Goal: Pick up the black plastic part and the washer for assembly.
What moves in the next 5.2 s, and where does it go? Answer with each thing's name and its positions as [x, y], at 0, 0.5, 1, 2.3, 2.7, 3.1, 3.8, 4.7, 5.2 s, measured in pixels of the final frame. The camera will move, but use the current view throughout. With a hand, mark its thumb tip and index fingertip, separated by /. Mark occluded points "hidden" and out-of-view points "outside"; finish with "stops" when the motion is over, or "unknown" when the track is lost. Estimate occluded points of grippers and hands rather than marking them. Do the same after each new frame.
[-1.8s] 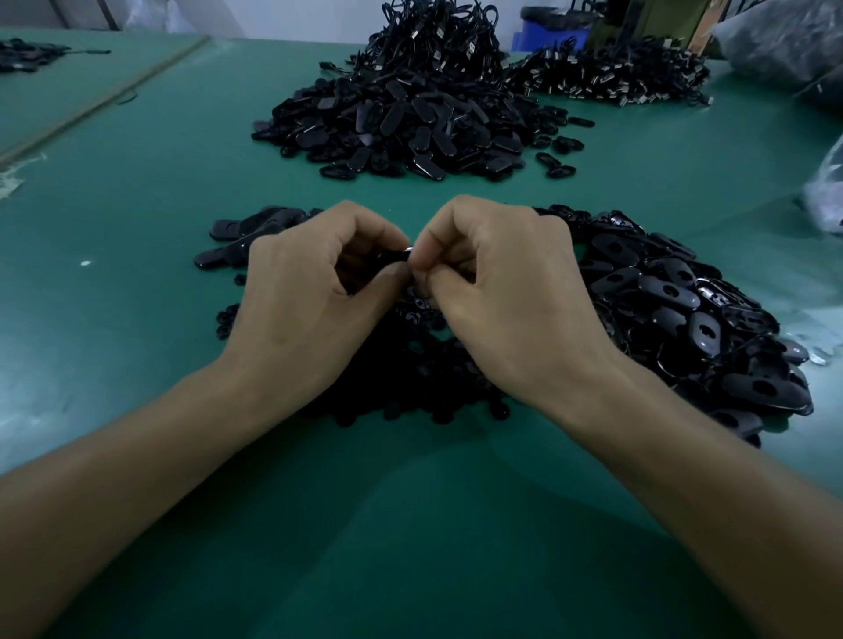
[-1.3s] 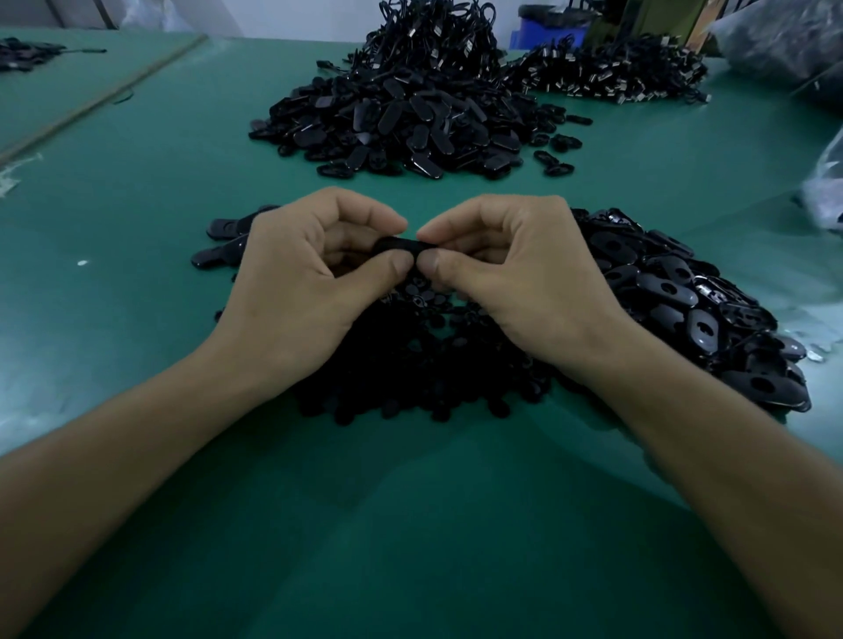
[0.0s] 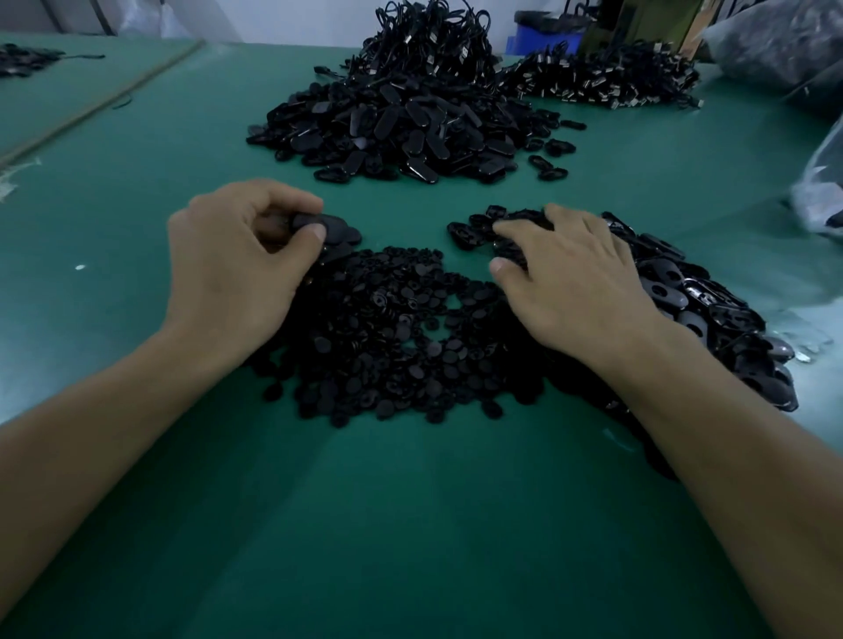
black oval plastic part: [320, 228] [296, 237] hidden hidden hidden hidden hidden hidden hidden
black oval plastic part: hidden hidden [503, 217] [391, 246] [391, 249] [390, 248] [389, 242] [393, 255] [399, 252]
left hand: [321, 220]/[330, 205] [324, 240]/[312, 222] [330, 224]/[331, 227] [376, 238]/[383, 220] [371, 242]/[384, 227] [368, 240]/[377, 225] [391, 243]/[385, 223] [413, 268]/[409, 233] [415, 260]/[418, 224]
right hand: [498, 256]/[499, 219] [509, 256]/[513, 261] [507, 198]/[510, 222] [416, 303]/[416, 296] [426, 296]/[415, 289] [421, 264]/[420, 282] [413, 246]/[404, 236] [414, 258]/[405, 249] [414, 251]/[419, 244]

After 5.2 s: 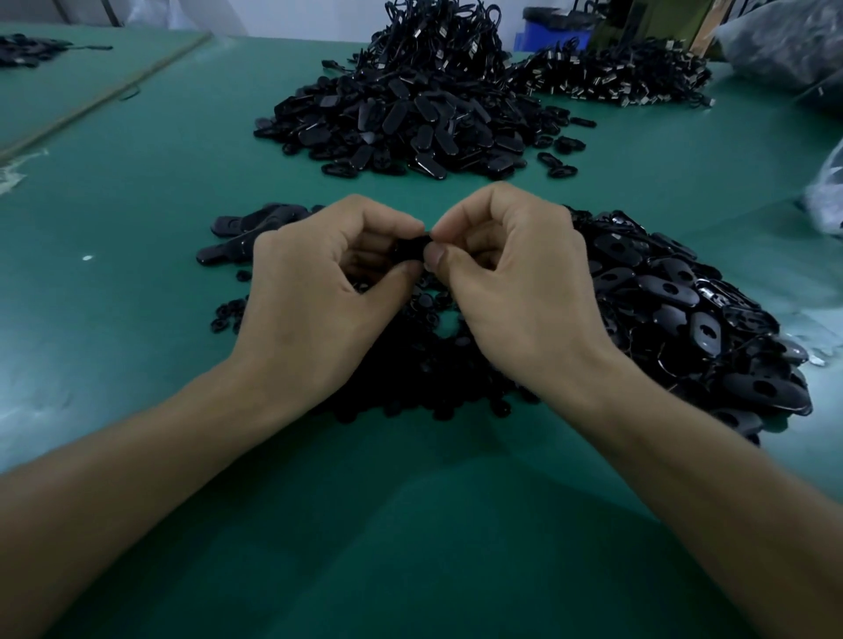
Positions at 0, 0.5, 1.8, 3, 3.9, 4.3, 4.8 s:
black oval plastic part: [410, 248] [382, 251] [404, 260] [407, 254] [305, 194] [295, 224] hidden
left hand: [425, 256]/[430, 219] [406, 249]/[417, 230] [421, 266]/[419, 245] [420, 268]/[411, 250] [305, 203]/[315, 157] [300, 216]/[304, 196] [315, 212]/[330, 201]
right hand: [423, 247]/[430, 240] [423, 261]/[392, 255] [427, 264]/[413, 255] [426, 259]/[416, 249] [523, 256]/[523, 232] [523, 257]/[519, 261] [507, 222]/[505, 216]

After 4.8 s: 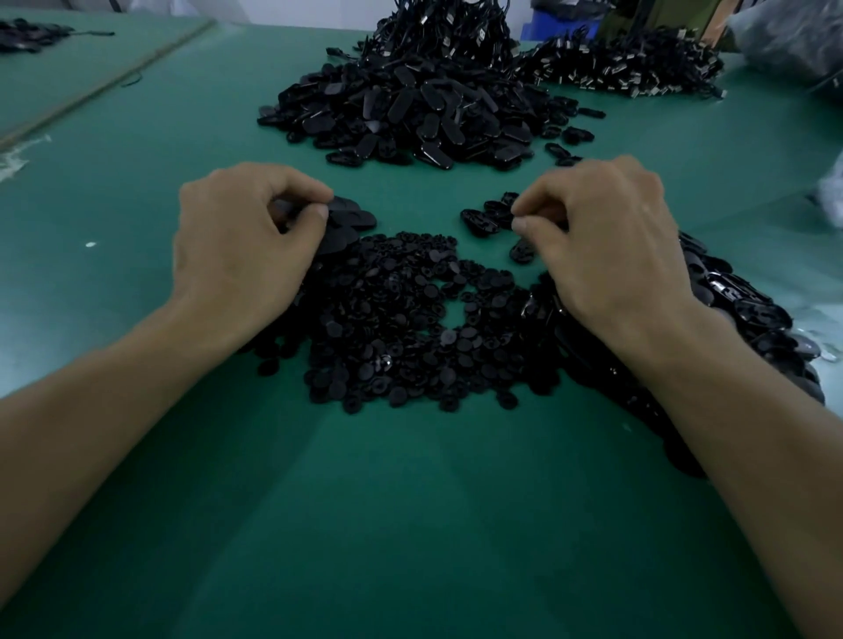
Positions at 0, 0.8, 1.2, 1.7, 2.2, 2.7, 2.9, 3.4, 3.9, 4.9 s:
black oval plastic part: [545, 213] [413, 229] [417, 208] [429, 223] [407, 193] [399, 190] [400, 199] [401, 178] [407, 215] [411, 238]
left hand: [320, 199]/[335, 188] [410, 181]/[425, 209] [407, 178]/[423, 203] [412, 223]/[419, 197] [432, 219]/[423, 196] [382, 209]/[392, 152] [383, 205]/[398, 166] [385, 183]/[398, 141] [398, 221]/[406, 188] [412, 243]/[430, 212]
right hand: [515, 211]/[513, 205] [432, 215]/[429, 208] [430, 204]/[425, 188] [446, 213]/[445, 212] [430, 228]/[433, 220] [418, 292]/[409, 282] [419, 284]/[422, 285] [435, 281]/[464, 284] [427, 256]/[421, 258] [441, 238]/[420, 230]

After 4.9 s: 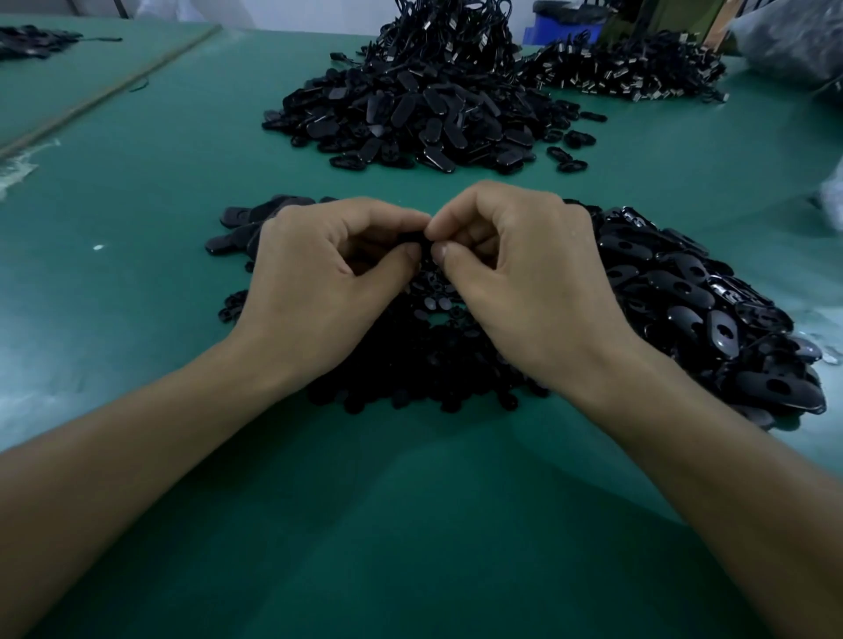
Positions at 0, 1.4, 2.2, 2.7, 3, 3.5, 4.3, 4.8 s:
black oval plastic part: [414, 241] [413, 243] [418, 235] [425, 236] [428, 238] [427, 245] [330, 189] [310, 219]
left hand: [415, 246]/[432, 216] [418, 248]/[432, 221] [420, 240]/[422, 220] [428, 247]/[432, 227] [430, 251]/[430, 231] [433, 258]/[428, 239] [324, 195]/[340, 167] [307, 210]/[314, 197]
right hand: [443, 241]/[422, 233] [441, 250]/[435, 243] [435, 246]/[427, 226] [433, 244]/[440, 239] [439, 246]/[448, 241] [435, 254]/[439, 250] [537, 237]/[525, 182] [539, 244]/[532, 265]

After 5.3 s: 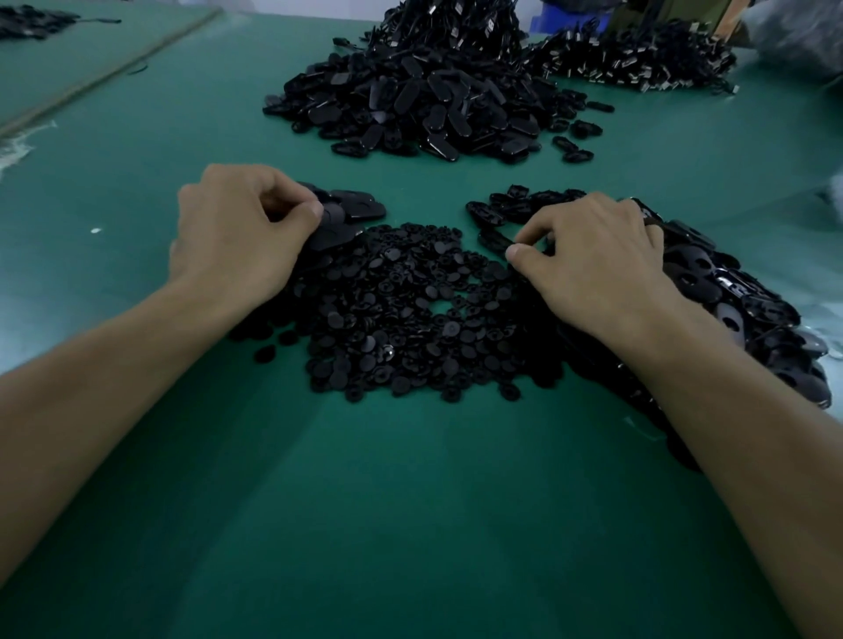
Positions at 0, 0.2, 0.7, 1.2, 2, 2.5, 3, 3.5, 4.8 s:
black oval plastic part: [498, 242] [499, 242] [446, 209] [425, 199] [420, 211] [440, 208] [429, 217] [416, 223] [415, 232]
left hand: [319, 196]/[319, 207] [320, 194]/[322, 187] [418, 176]/[431, 209] [403, 193]/[400, 181] [420, 213]/[416, 196] [432, 221]/[428, 219] [413, 196]/[419, 205] [402, 214]/[403, 199] [404, 230]/[402, 216]
right hand: [508, 238]/[512, 243] [518, 234]/[513, 235] [466, 212]/[473, 214] [438, 211]/[437, 190] [440, 213]/[436, 211] [453, 199]/[428, 168] [432, 225]/[424, 191] [426, 283]/[439, 264] [452, 228]/[445, 233]

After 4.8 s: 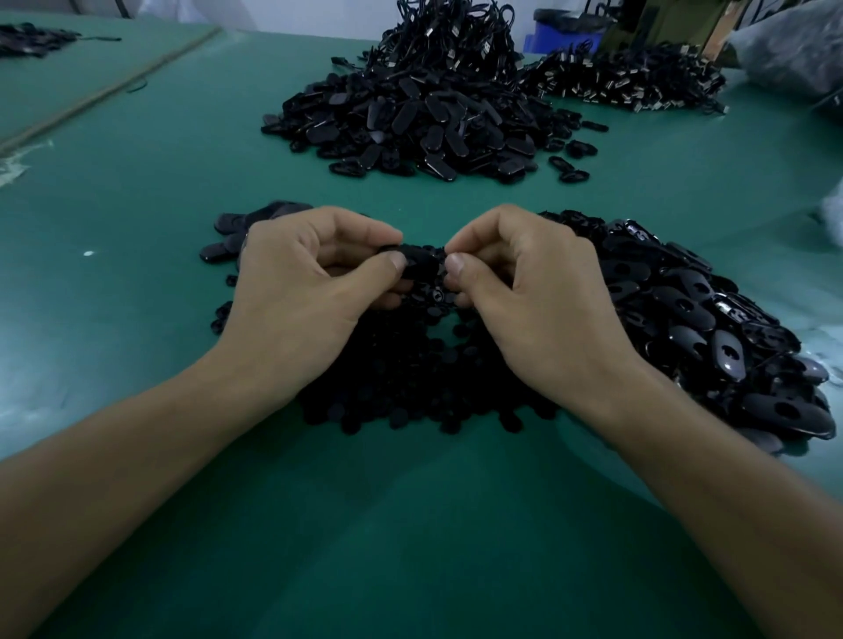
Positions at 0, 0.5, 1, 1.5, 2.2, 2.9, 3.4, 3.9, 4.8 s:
left hand: [401, 256]/[399, 243] [406, 263]/[395, 248] [419, 266]/[411, 251] [424, 274]/[420, 246] [414, 265]/[405, 239] [425, 270]/[413, 243] [430, 275]/[420, 245] [423, 275]/[416, 244] [429, 267]/[428, 231]
right hand: [450, 255]/[443, 260] [437, 255]/[424, 246] [437, 266]/[411, 262] [429, 263]/[431, 261] [435, 254]/[424, 246] [433, 249]/[426, 246] [439, 255]/[420, 257] [433, 261]/[419, 260] [434, 252]/[423, 250]

